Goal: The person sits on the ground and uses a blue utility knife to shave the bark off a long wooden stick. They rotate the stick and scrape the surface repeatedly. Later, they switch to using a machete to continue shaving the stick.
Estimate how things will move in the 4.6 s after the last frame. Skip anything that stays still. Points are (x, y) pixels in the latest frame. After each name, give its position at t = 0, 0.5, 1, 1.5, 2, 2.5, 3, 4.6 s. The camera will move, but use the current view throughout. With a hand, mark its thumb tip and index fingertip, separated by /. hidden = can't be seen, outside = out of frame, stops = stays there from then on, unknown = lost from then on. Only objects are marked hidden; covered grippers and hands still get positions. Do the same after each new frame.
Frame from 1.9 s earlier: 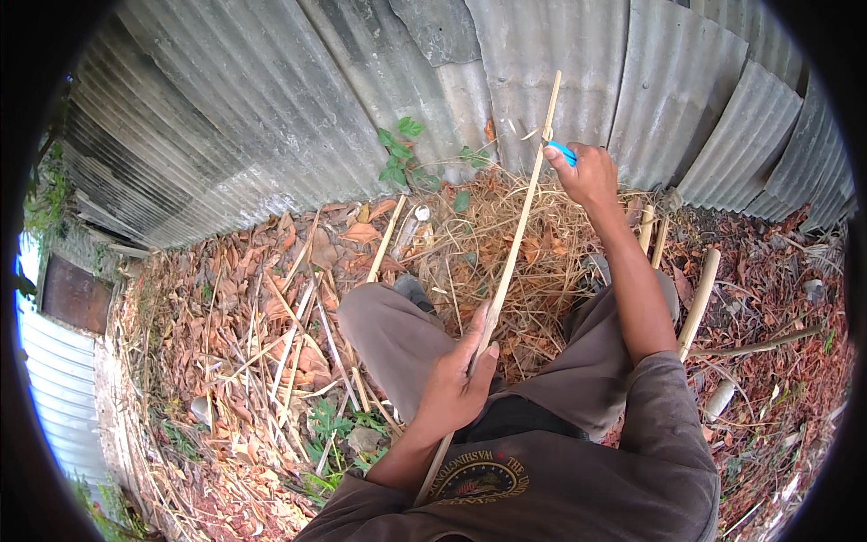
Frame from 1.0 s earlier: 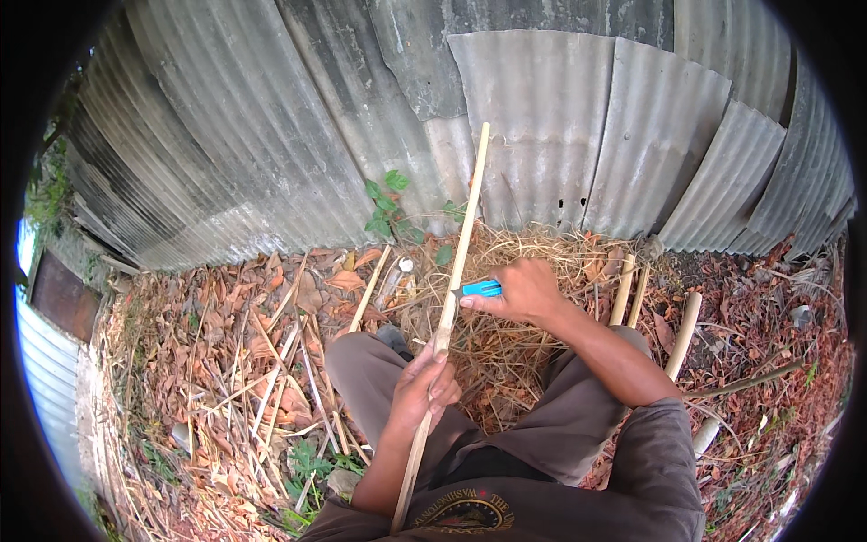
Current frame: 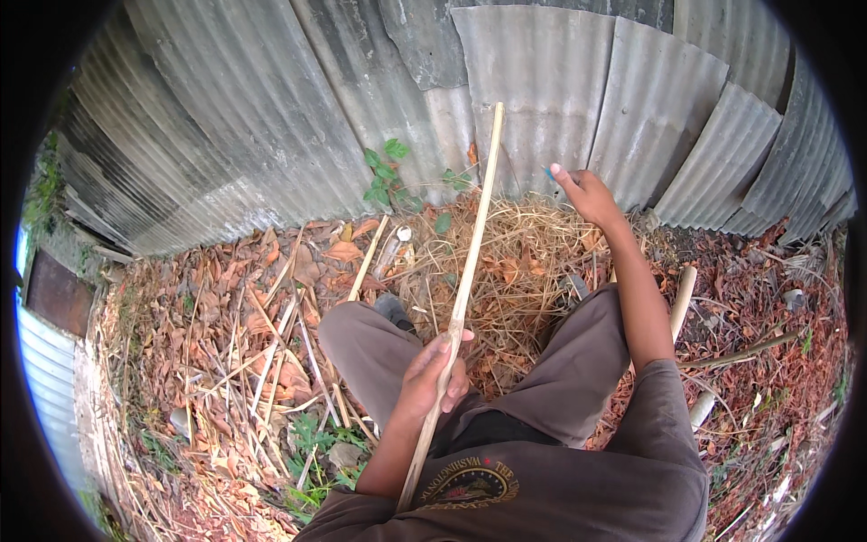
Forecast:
long pale wooden stick: (461, 305) (463, 285) (464, 306) (470, 315) (464, 296) (471, 312) (444, 317) (446, 319)
blue utility knife: (553, 175) (489, 272) (514, 198) (569, 176) (499, 253) (530, 162) (532, 201) (562, 186)
left hand: (443, 343)/(470, 334) (438, 330)/(467, 336) (441, 341)/(469, 350) (447, 369)/(471, 378) (446, 327)/(471, 335) (449, 352)/(474, 364) (431, 345)/(453, 352) (441, 357)/(457, 362)
right hand: (549, 178)/(569, 202) (474, 293)/(511, 268) (487, 212)/(522, 210) (569, 163)/(589, 187) (484, 274)/(519, 256) (513, 156)/(545, 176) (514, 206)/(545, 219) (543, 182)/(571, 206)

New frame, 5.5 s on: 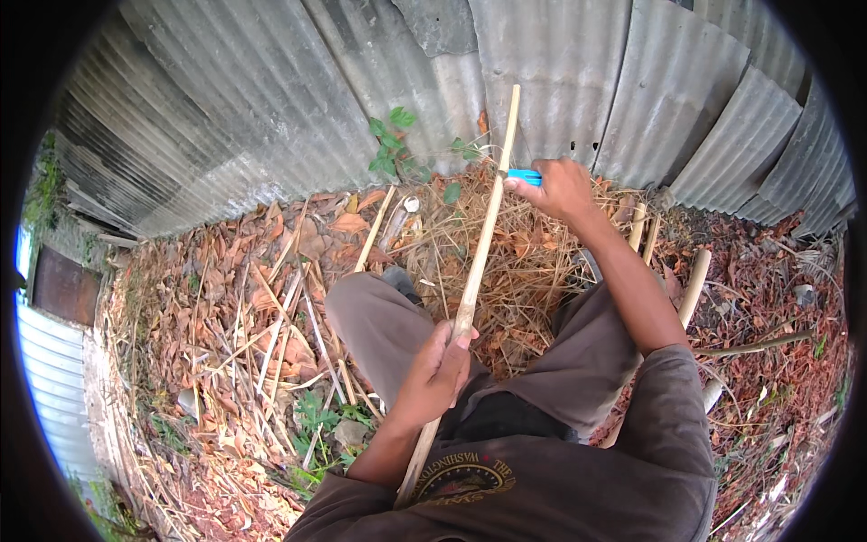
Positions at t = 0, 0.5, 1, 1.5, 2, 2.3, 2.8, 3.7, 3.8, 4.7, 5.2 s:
long pale wooden stick: (471, 291) (495, 316) (456, 290) (459, 296) (521, 316) (444, 300) (454, 288) (467, 289) (472, 293) (459, 283) (486, 298)
blue utility knife: (524, 178) (610, 151) (497, 233) (501, 225) (603, 139) (517, 216) (492, 234) (522, 172) (538, 144) (498, 242) (559, 137)
left hand: (463, 334)/(475, 335) (475, 382)/(486, 381) (454, 322)/(464, 322) (458, 337)/(468, 337) (481, 385)/(490, 380) (448, 336)/(453, 332) (455, 329)/(461, 326) (463, 349)/(466, 341) (465, 357)/(469, 349) (450, 326)/(467, 331) (465, 353)/(479, 357)
right hand: (501, 196)/(541, 191) (598, 133)/(615, 165) (486, 246)/(517, 233) (494, 222)/(526, 221) (581, 123)/(601, 156) (504, 219)/(540, 221) (477, 247)/(515, 233) (505, 175)/(540, 174) (519, 147)/(553, 157) (481, 257)/(521, 243) (531, 140)/(566, 163)

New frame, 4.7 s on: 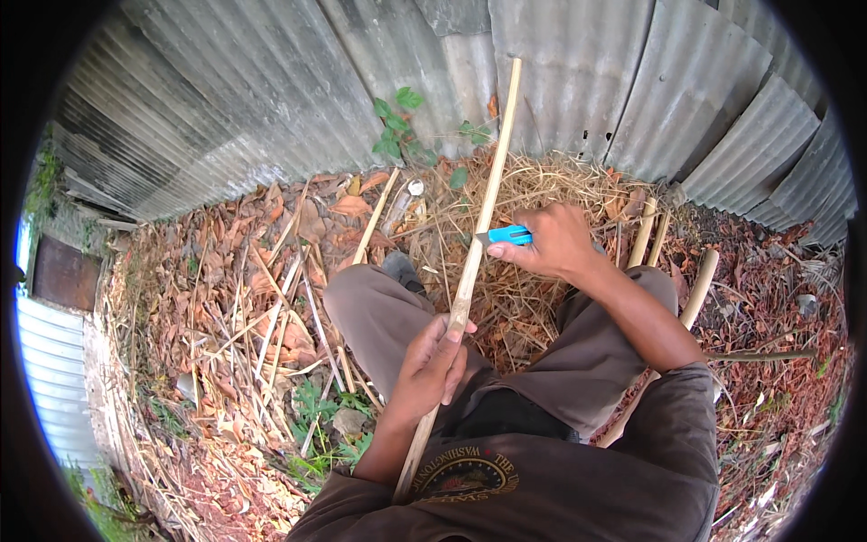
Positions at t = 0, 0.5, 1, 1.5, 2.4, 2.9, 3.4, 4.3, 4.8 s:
long pale wooden stick: (467, 280) (495, 297) (467, 289) (532, 304) (492, 308) (462, 297) (500, 307) (442, 282) (443, 280)
blue utility knife: (509, 236) (577, 126) (516, 205) (615, 115) (576, 129) (583, 131) (589, 133) (555, 155) (488, 206)
left hand: (457, 327)/(474, 331) (471, 355)/(485, 358) (454, 341)/(468, 348) (483, 379)/(496, 382) (465, 385)/(482, 366) (446, 371)/(465, 352) (462, 394)/(486, 382) (434, 336)/(436, 310) (438, 351)/(428, 312)
right hand: (490, 252)/(533, 237) (548, 129)/(583, 154) (498, 222)/(537, 203) (595, 106)/(612, 136) (549, 127)/(577, 144) (593, 117)/(606, 157) (564, 125)/(588, 152) (527, 153)/(566, 178) (467, 226)/(507, 212)

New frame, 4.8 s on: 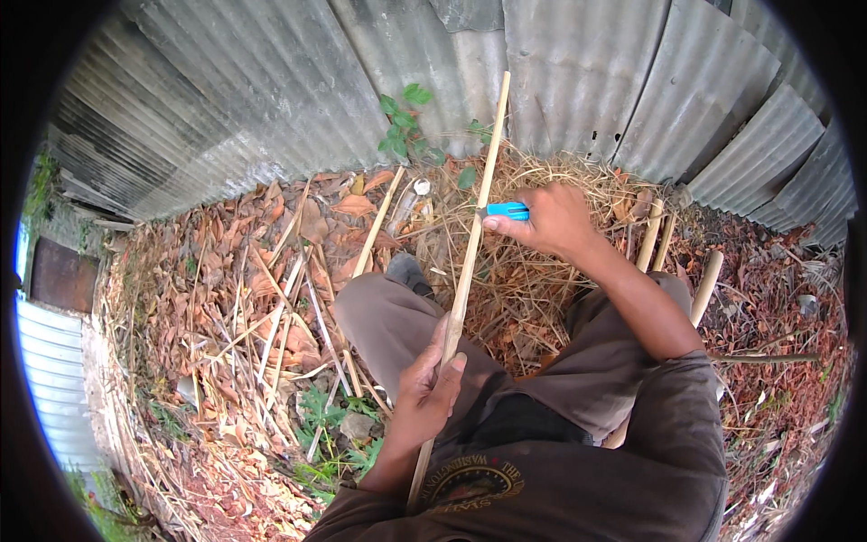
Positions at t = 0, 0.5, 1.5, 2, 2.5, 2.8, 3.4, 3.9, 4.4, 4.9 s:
long pale wooden stick: (463, 289) (467, 300) (517, 309) (481, 269) (489, 281) (476, 278) (515, 303) (487, 309) (490, 266) (500, 283)
blue utility knife: (507, 211) (513, 206) (516, 217) (518, 223) (541, 163) (512, 221) (597, 116) (637, 132) (528, 215) (556, 156)
left hand: (460, 362)/(447, 321) (463, 373)/(452, 337) (479, 402)/(476, 360) (475, 328)/(470, 291) (485, 345)/(473, 304) (477, 346)/(463, 303) (497, 378)/(490, 335) (475, 375)/(477, 338) (485, 324)/(482, 285) (492, 344)/(489, 303)
right hand: (487, 232)/(524, 217) (493, 223)/(539, 219) (629, 107)/(642, 140) (503, 245)/(546, 231) (520, 179)/(560, 185) (496, 237)/(540, 220) (577, 111)/(608, 133) (616, 114)/(636, 151) (509, 229)/(547, 216) (536, 168)/(574, 180)

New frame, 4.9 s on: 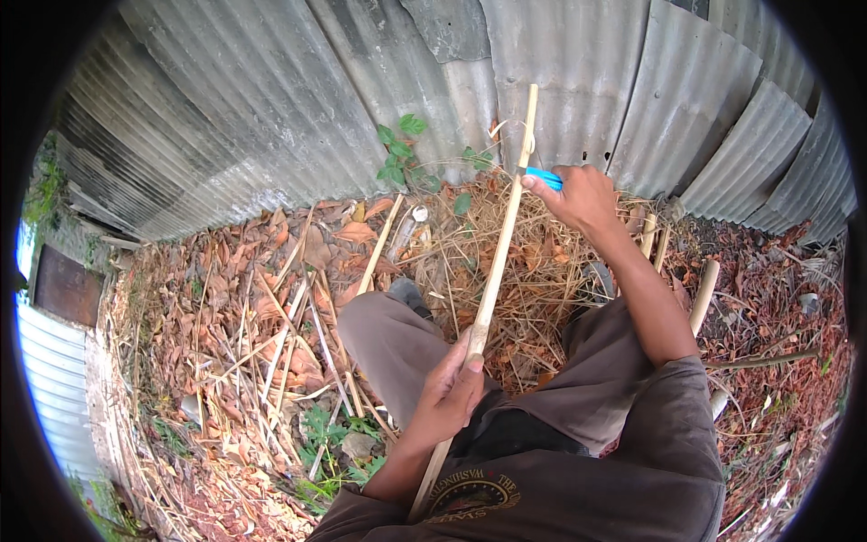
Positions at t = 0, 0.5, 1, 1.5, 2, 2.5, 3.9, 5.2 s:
long pale wooden stick: (489, 301) (494, 308) (482, 275) (493, 275) (512, 318) (464, 290) (490, 283) (501, 289)
blue utility knife: (545, 179) (560, 148) (561, 200) (538, 196) (593, 136) (528, 212) (529, 235) (543, 229)
left hand: (481, 357)/(480, 320) (482, 383)/(484, 344) (472, 339)/(471, 303) (484, 347)/(478, 309) (491, 400)/(493, 362) (458, 356)/(450, 320) (476, 369)/(467, 329) (483, 365)/(495, 337)
right hand: (524, 191)/(564, 201) (551, 141)/(585, 157) (542, 205)/(579, 210) (516, 222)/(555, 201) (581, 126)/(607, 153) (509, 218)/(546, 217) (509, 256)/(552, 233) (523, 250)/(565, 228)

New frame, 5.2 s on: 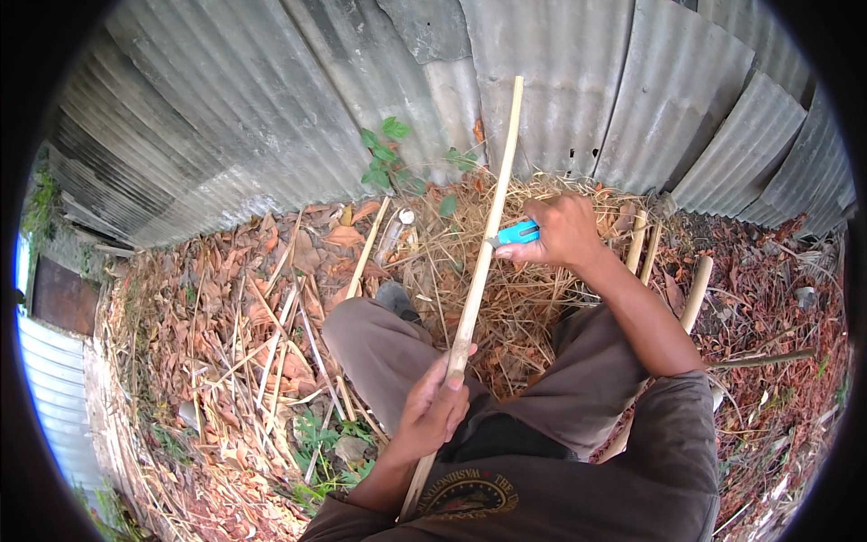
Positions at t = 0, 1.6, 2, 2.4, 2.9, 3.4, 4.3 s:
long pale wooden stick: (474, 298) (449, 318) (509, 342) (465, 318) (465, 312) (482, 328) (443, 320)
blue utility knife: (518, 234) (492, 230) (595, 141) (516, 235) (510, 231) (562, 148) (531, 222)
left hand: (457, 375)/(470, 346) (443, 389)/(437, 360) (463, 435)/(465, 399) (449, 390)/(454, 359) (455, 387)/(454, 352) (459, 403)/(469, 375) (437, 392)/(428, 355)
right hand: (497, 256)/(541, 232) (475, 247)/(519, 228) (571, 132)/(597, 161) (496, 244)/(535, 241) (489, 257)/(530, 242) (538, 154)/(575, 166) (512, 229)/(544, 227)

